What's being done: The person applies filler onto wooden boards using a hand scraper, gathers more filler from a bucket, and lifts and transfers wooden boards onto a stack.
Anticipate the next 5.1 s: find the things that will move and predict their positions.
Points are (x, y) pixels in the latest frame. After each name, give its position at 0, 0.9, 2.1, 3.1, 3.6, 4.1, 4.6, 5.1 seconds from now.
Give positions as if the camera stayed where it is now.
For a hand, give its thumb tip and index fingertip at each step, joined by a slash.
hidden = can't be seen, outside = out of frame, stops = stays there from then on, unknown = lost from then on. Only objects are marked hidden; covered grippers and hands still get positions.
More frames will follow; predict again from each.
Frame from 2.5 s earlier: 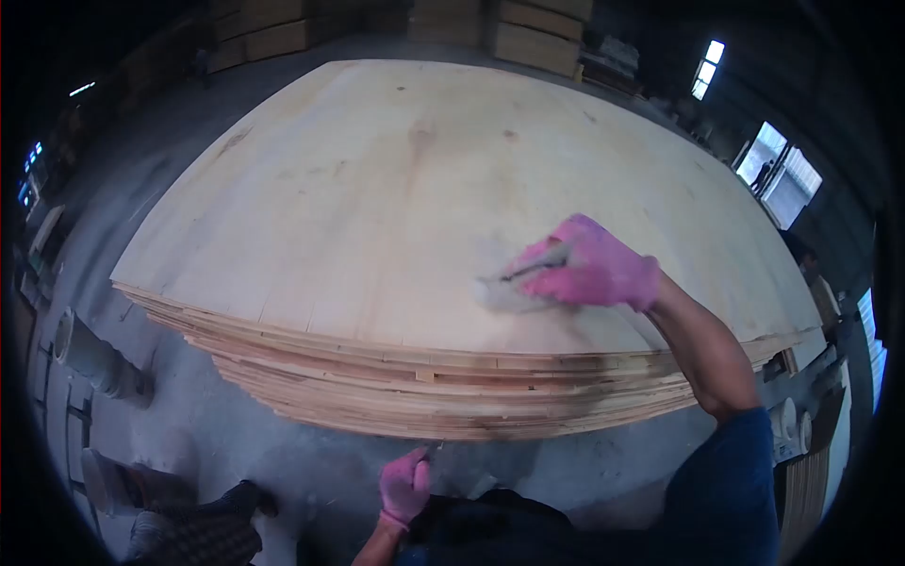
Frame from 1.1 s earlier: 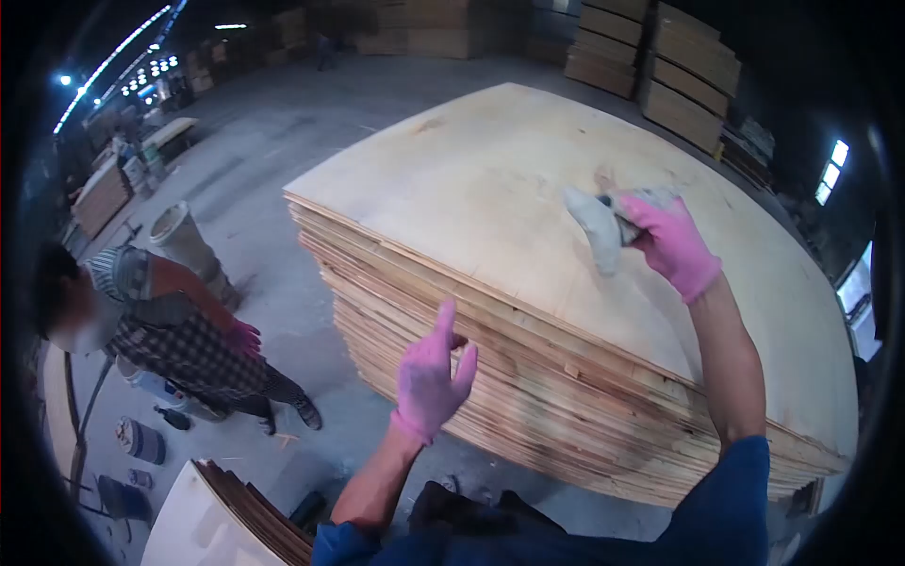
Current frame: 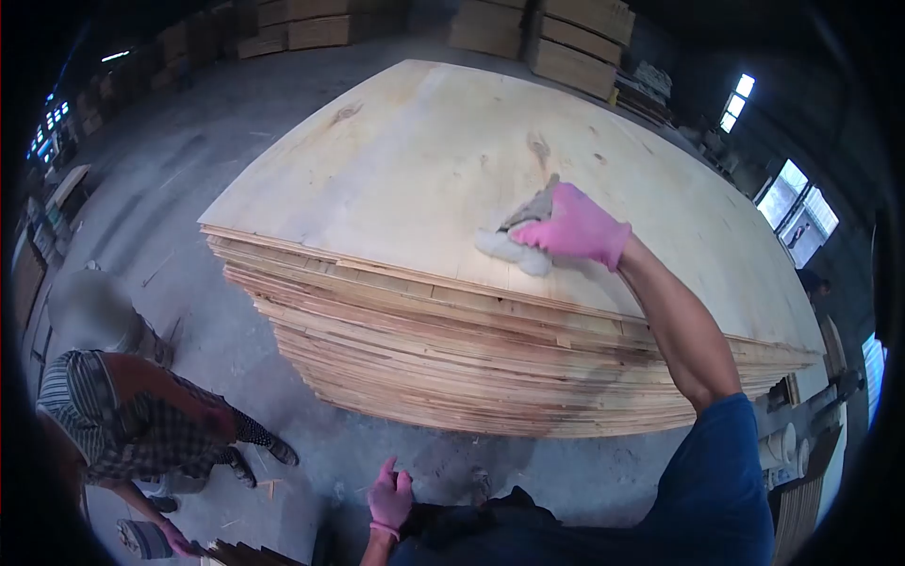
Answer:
hand scraper with filler: (523, 224) (589, 226) (491, 322) (575, 434) (711, 473) (779, 433) (815, 416) (817, 418)
large plywood sheet: (502, 191) (502, 191) (502, 191) (502, 191) (502, 191) (794, 292) (821, 314) (828, 317)
left hand: (404, 475)/(394, 460) (441, 475)/(433, 463) (367, 457)/(365, 446) (407, 436)/(401, 416) (777, 361)/(784, 340) (779, 312)/(778, 289) (812, 337)/(814, 322) (822, 338)/(824, 327)
right hand: (519, 235)/(525, 223) (588, 236)/(582, 229) (487, 318)/(482, 307) (584, 431)/(577, 422) (701, 463)/(698, 458) (782, 432)/(777, 429) (817, 417)/(816, 417) (821, 420)/(819, 421)

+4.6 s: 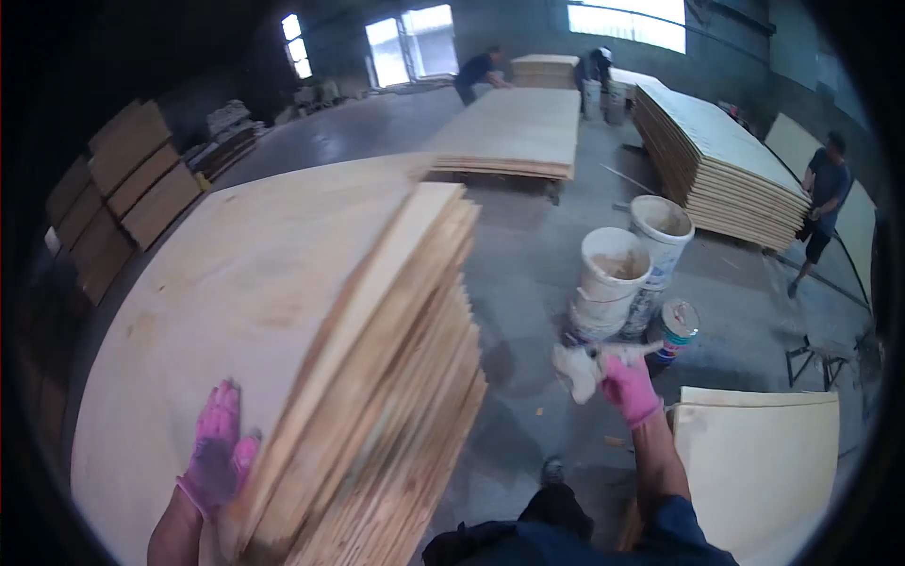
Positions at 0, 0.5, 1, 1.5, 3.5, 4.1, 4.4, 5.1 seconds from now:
hand scraper with filler: (597, 362) (618, 218) hidden hidden hidden hidden hidden hidden
large plywood sheet: (233, 318) (312, 210) (308, 190) (263, 350) (778, 492) (757, 531) (751, 528) (701, 518)
left hand: (254, 444)/(229, 393) (400, 215)/(384, 184) (441, 165)/(430, 142) (492, 188)/(474, 180) (677, 387)/(669, 398) (748, 399)/(738, 400) (752, 398)/(739, 400) (721, 384)/(717, 393)
right hand: (607, 358)/(602, 360) (630, 210)/(627, 212) (503, 243)/(505, 246) (469, 281)/(465, 288) (727, 438)/(723, 459) (677, 416)/(657, 426) (676, 416)/(657, 422) (633, 278)/(627, 279)

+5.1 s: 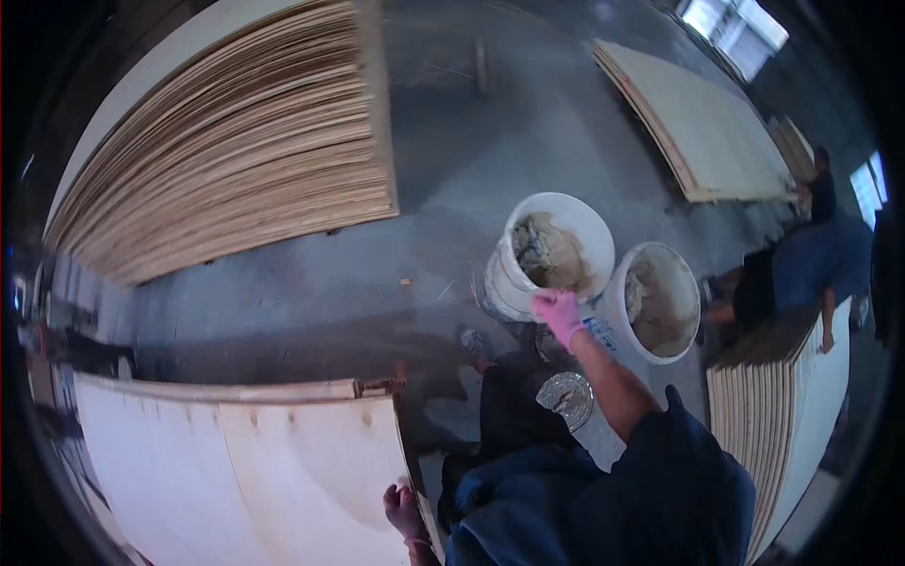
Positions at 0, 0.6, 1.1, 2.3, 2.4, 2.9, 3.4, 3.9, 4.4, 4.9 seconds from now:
hand scraper with filler: hidden (551, 255) (540, 248) (570, 217) (568, 227) (537, 240) outside outside outside outside
left hand: (404, 491)/(396, 485) (532, 276)/(520, 275) (534, 283)/(526, 285) (543, 239)/(527, 222) (547, 234)/(531, 215) (502, 277)/(494, 267) outside outside outside outside
right hand: (532, 301)/(533, 296) (547, 251)/(547, 258) (540, 252)/(541, 250) (570, 216)/(553, 212) (567, 234)/(557, 227) (540, 240)/(526, 233) outside outside outside outside

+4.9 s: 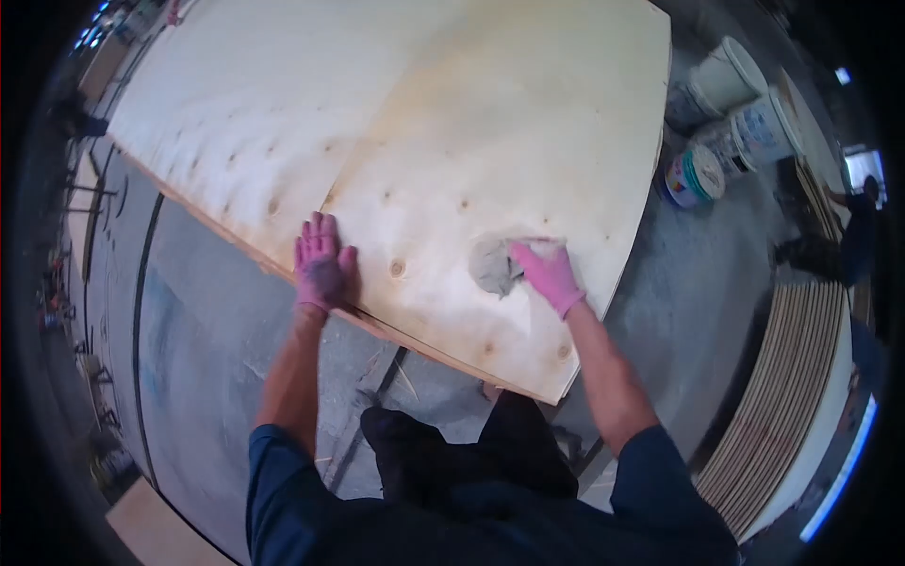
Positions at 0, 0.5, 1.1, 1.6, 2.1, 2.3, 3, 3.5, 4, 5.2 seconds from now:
hand scraper with filler: (512, 258) (427, 336) (438, 53) (341, 140) (298, 212) (286, 256) (339, 214) (262, 244) (238, 164) (226, 43)
left hand: (351, 251)/(325, 217) (282, 192)/(268, 165) (266, 100)/(254, 81) (262, 110)/(252, 89) (197, 141)/(194, 124) (199, 141)/(196, 123) (198, 141)/(195, 124) (200, 141)/(196, 124) (179, 137)/(176, 120) (166, 96)/(164, 87)
right hand: (513, 247)/(506, 239) (426, 350)/(431, 334) (437, 42)/(441, 49) (338, 152)/(347, 142) (301, 223)/(305, 207) (284, 275)/(287, 260) (344, 209)/(348, 205) (258, 257)/(265, 244) (238, 161)/(245, 159) (222, 41)/(233, 39)

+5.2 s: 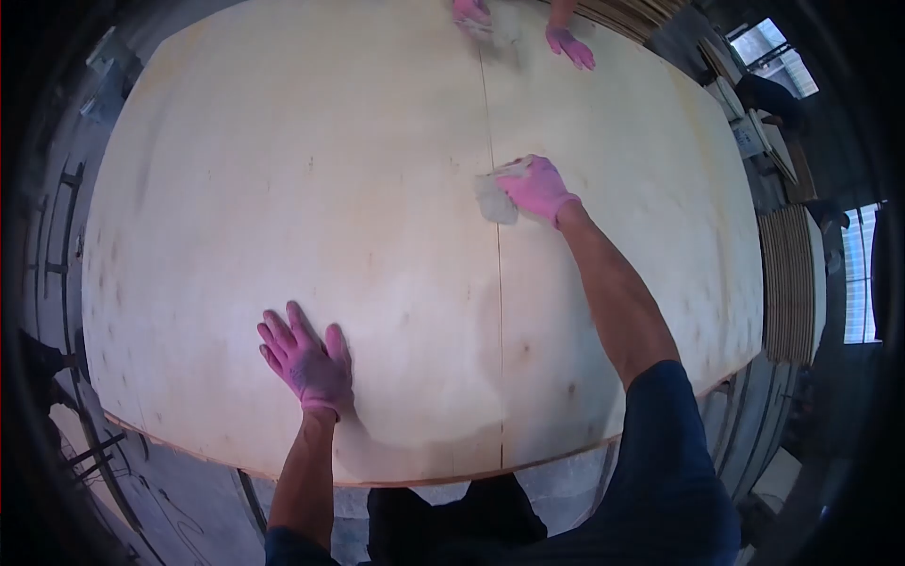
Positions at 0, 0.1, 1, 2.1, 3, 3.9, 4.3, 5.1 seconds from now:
hand scraper with filler: (503, 184) (497, 221) (480, 475) (288, 490) (217, 455) (112, 220) (119, 384) (104, 404)
left hand: (331, 331)/(289, 307) (332, 330)/(288, 308) (224, 405)/(197, 385) (138, 394)/(119, 379) (103, 378)/(90, 361) (83, 328)/(73, 313) (84, 336)/(76, 319) (89, 337)/(81, 317)
right hand: (499, 180)/(503, 172) (499, 230)/(500, 213) (483, 480)/(485, 466) (293, 498)/(286, 485) (221, 472)/(225, 463) (107, 224)/(118, 212) (122, 392)/(118, 378) (102, 405)/(106, 401)

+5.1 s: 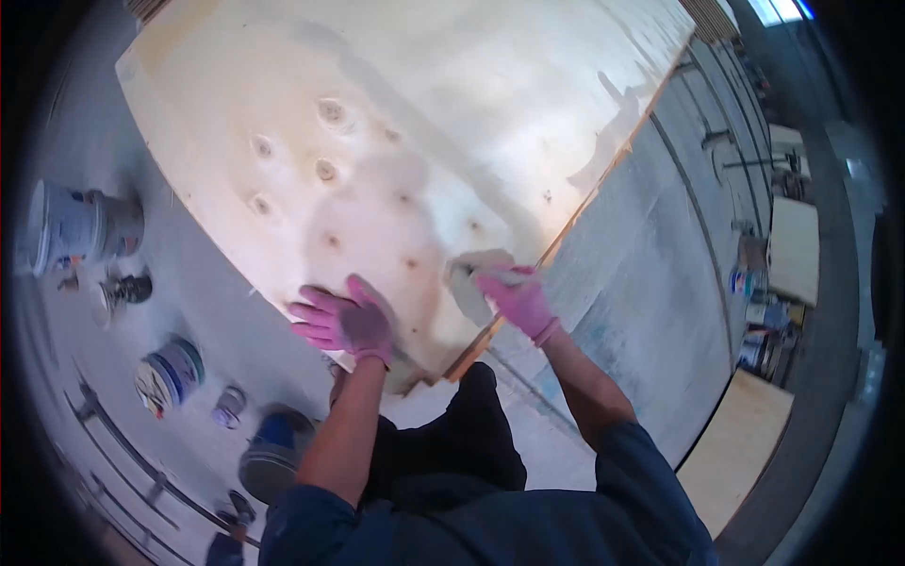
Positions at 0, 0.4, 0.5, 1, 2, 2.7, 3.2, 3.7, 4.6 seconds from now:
hand scraper with filler: (486, 277) (433, 322) (420, 338) (143, 275) hidden hidden hidden hidden hidden
left hand: (351, 282)/(305, 288) (213, 415)/(205, 403) (203, 427)/(198, 419) (89, 335)/(93, 332) unknown
right hand: (488, 284)/(484, 274) (436, 339)/(433, 313) (424, 349)/(422, 324) (139, 280)/(142, 270) unknown

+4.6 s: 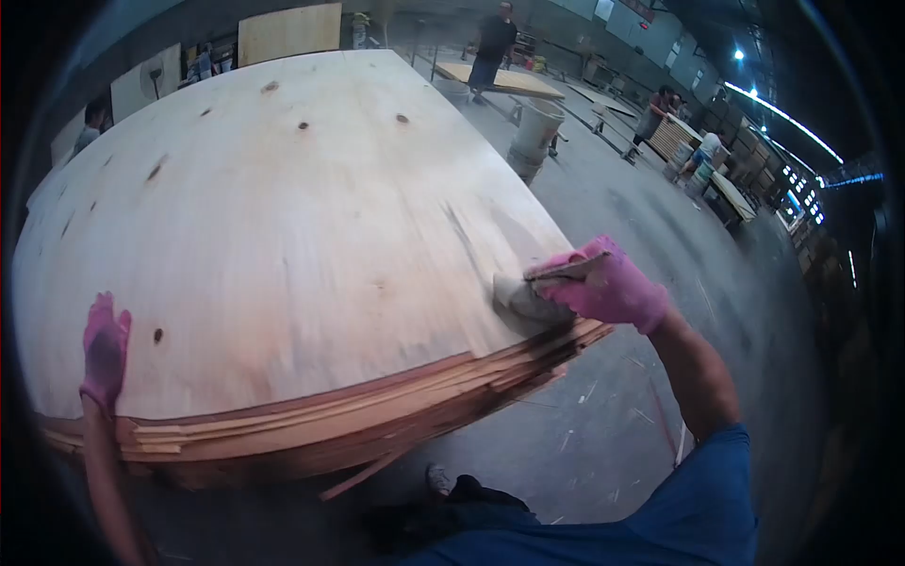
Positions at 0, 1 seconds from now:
hand scraper with filler: (543, 283) (368, 106)
left hand: (122, 318)/(108, 295) (91, 298)/(83, 272)
right hand: (550, 290)/(536, 274) (370, 104)/(367, 102)

